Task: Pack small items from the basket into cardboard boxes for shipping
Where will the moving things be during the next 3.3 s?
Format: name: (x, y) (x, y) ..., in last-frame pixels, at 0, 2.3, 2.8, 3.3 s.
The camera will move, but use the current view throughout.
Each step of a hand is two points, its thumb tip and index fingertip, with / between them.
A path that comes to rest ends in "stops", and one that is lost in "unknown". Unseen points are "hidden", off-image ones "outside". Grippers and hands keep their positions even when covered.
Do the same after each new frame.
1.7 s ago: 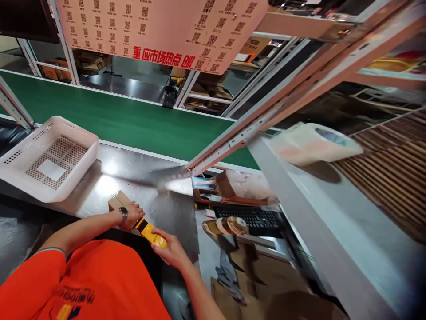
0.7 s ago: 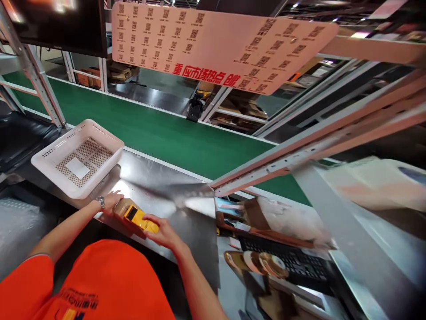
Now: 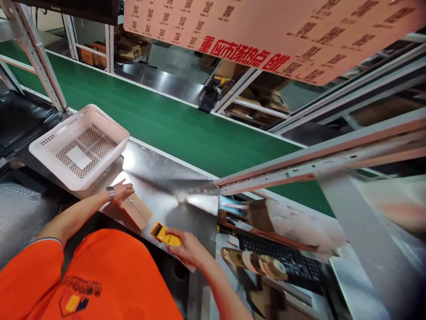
small brown cardboard box: (136, 212) (146, 200) (147, 200) (156, 209)
yellow tape dispenser: (166, 236) (184, 220) stops
white shipping label: (79, 157) hidden hidden (155, 261)
right hand: (168, 245)/(162, 234) (148, 206)/(149, 203) (146, 201)/(155, 201) (162, 274)/(155, 266)

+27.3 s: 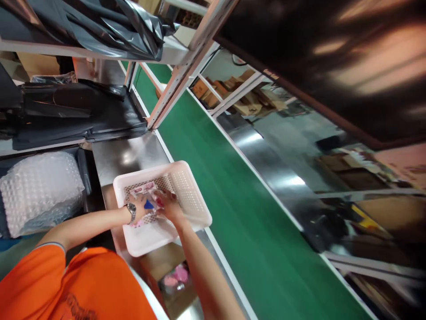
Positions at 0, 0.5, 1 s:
bunch of small pink and red packets: hidden (170, 203) (202, 277)

